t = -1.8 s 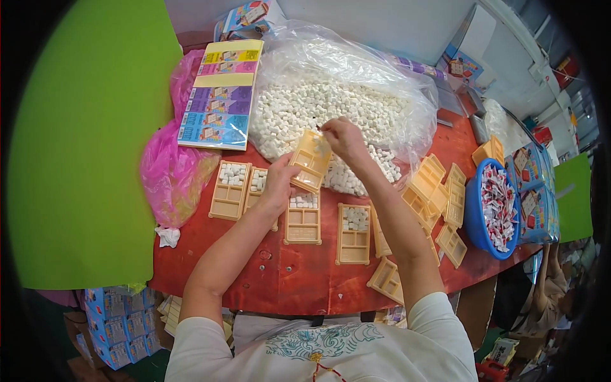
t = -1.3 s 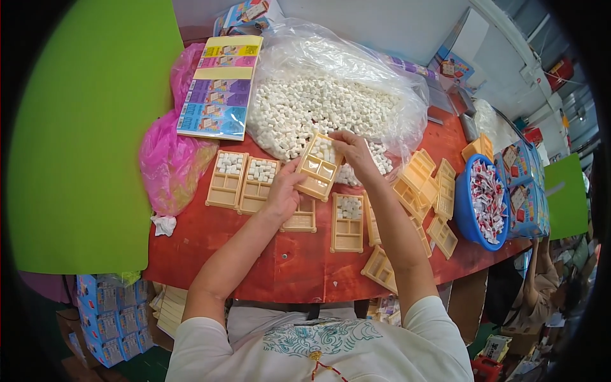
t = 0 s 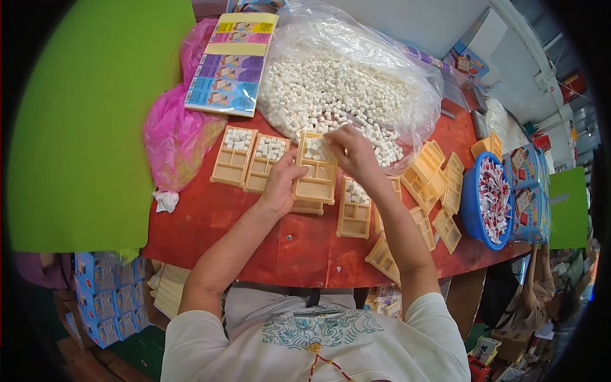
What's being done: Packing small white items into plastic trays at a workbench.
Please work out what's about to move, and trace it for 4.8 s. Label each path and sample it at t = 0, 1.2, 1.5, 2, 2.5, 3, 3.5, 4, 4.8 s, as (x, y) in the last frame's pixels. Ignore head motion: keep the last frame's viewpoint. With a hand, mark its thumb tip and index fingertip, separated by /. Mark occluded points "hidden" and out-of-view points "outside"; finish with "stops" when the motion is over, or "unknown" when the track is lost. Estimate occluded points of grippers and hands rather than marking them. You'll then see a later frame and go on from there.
beige plastic compartment tray: (316, 168) (220, 229) (219, 228) (219, 217) (215, 209) stops
beige plastic compartment tray: (386, 260) (386, 260) (386, 260) (386, 260) (391, 259) (339, 229) (283, 140) (307, 123) (314, 161)
left hand: (305, 169)/(309, 149) (216, 229)/(204, 204) (231, 236)/(222, 208) (240, 236)/(234, 202) (226, 221)/(226, 191) (321, 223)/(331, 208) (269, 145)/(273, 131) (295, 126)/(300, 116) (297, 168)/(302, 151)
right hand: (330, 145)/(325, 136) (244, 201)/(242, 189) (246, 215)/(236, 200) (255, 227)/(251, 205) (377, 274)/(379, 266) (341, 260)/(333, 253) (314, 110)/(312, 97) (324, 100)/(319, 93) (337, 140)/(331, 132)

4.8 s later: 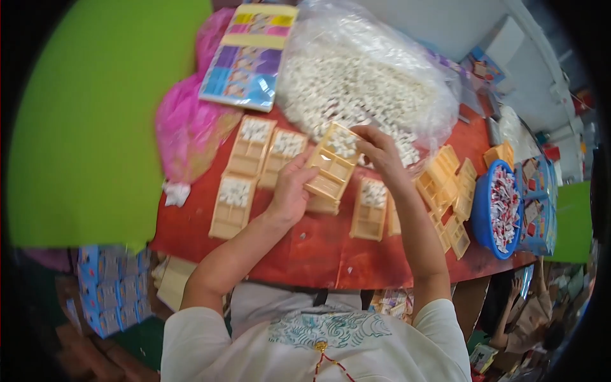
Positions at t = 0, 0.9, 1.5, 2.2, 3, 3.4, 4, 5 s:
beige plastic compartment tray: (333, 161) (273, 235) (276, 236) (261, 226) stops
left hand: (315, 168)/(321, 150) (260, 247)/(255, 221) (275, 243)/(271, 217) (247, 226)/(240, 201) (264, 227)/(262, 203) (266, 235)/(268, 212) (254, 234)/(247, 205) (260, 232)/(257, 208)
right hand: (357, 142)/(351, 133) (292, 206)/(289, 192) (288, 237)/(286, 214) (259, 239)/(259, 201) (306, 214)/(303, 200) (347, 131)/(348, 128) (278, 196)/(277, 191) (276, 228)/(278, 226)

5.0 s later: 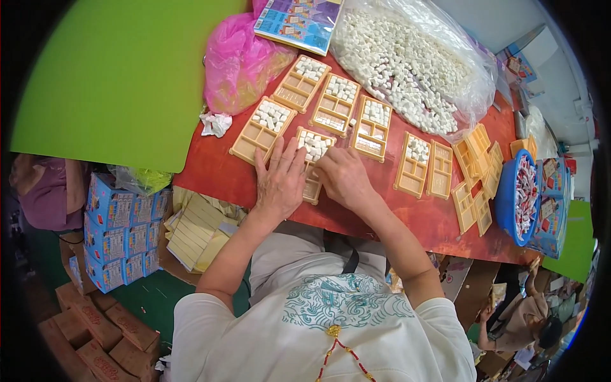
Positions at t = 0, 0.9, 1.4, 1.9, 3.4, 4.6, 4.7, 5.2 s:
beige plastic compartment tray: (439, 169) (439, 169) (437, 169) (454, 181) (396, 95) (370, 195) (363, 198) (359, 195)
left hand: (301, 175)/(301, 148) (324, 175)/(321, 139) (307, 177)/(312, 140) (359, 194)/(378, 158) (395, 90)/(402, 75) (361, 188)/(363, 165) (350, 196)/(350, 174) (344, 224)/(350, 196)
right hand: (319, 171)/(322, 169) (349, 148)/(346, 141) (438, 195)/(443, 190) (444, 202)/(445, 202) (413, 53)/(409, 52) (388, 163)/(382, 160) (380, 167)/(375, 165) (375, 168)/(376, 161)

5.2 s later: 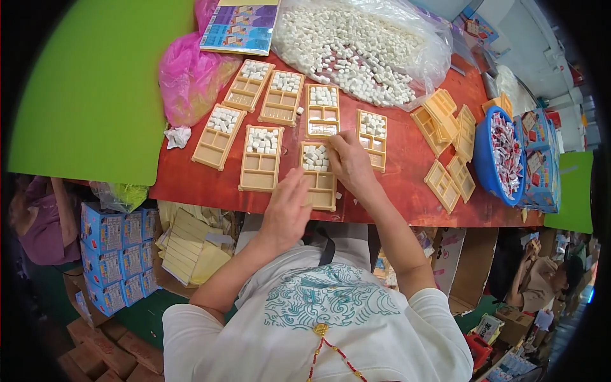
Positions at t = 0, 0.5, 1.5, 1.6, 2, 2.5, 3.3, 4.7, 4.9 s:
beige plastic compartment tray: (317, 176) (304, 166) stops
pinch of small white pieces: hidden hidden hidden (360, 75) (328, 111) (303, 149) hidden hidden hidden
left hand: (307, 206)/(308, 177) (308, 207)/(309, 180) (299, 194)/(302, 168) (299, 195)/(302, 169) (299, 195)/(301, 169) (299, 187)/(298, 164) (297, 180)/(300, 161) (280, 168)/(271, 133) (286, 172)/(280, 138)
right hand: (331, 148)/(331, 140) (339, 192)/(339, 186) (354, 70)/(351, 68) (359, 64)/(357, 63) (329, 107)/(326, 103) (314, 153)/(304, 137) (319, 136)/(315, 135) (311, 127)/(305, 123) (316, 139)/(308, 134)

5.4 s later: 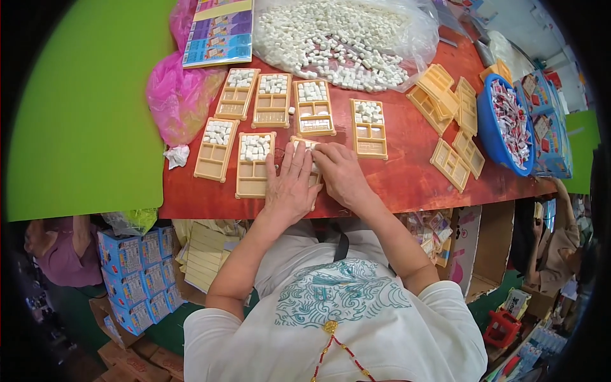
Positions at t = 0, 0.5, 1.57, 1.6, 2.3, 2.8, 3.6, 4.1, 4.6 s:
beige plastic compartment tray: (435, 83) (435, 83) (435, 83) (435, 83) (433, 79) (389, 103) (309, 58) (324, 58) (328, 68)
left hand: (317, 186)/(308, 152) (303, 178)/(294, 148) (319, 140)/(321, 138) (323, 137)/(324, 135) (320, 64)/(326, 57) (338, 105)/(347, 62) (305, 58)/(311, 46) (322, 57)/(323, 41) (323, 62)/(326, 51)
right hand: (323, 165)/(318, 152) (317, 169)/(314, 150) (373, 125)/(369, 125) (377, 125)/(374, 124) (426, 96)/(428, 81) (420, 110)/(419, 106) (331, 28)/(329, 21) (327, 34)/(318, 28) (333, 43)/(332, 43)

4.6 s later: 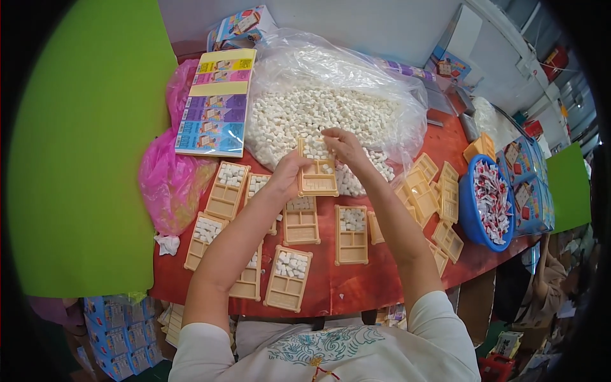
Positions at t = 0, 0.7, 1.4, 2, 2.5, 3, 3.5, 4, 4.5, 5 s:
beige plastic compartment tray: (317, 166) (314, 163) (333, 284) (339, 296) (341, 294) (338, 294) (339, 293) stops
left hand: (312, 163)/(316, 148) (309, 161)/(308, 145) (324, 283)/(328, 260) (321, 313)/(315, 285) (337, 294)/(340, 272) unknown
right hand: (324, 139)/(322, 137) (345, 144)/(344, 138) (350, 268)/(351, 244) (356, 281)/(360, 264) (353, 285)/(353, 272) (345, 286)/(347, 282) (322, 306)/(335, 270) (321, 300)/(331, 265) (322, 301)/(330, 269) (320, 274)/(319, 256)

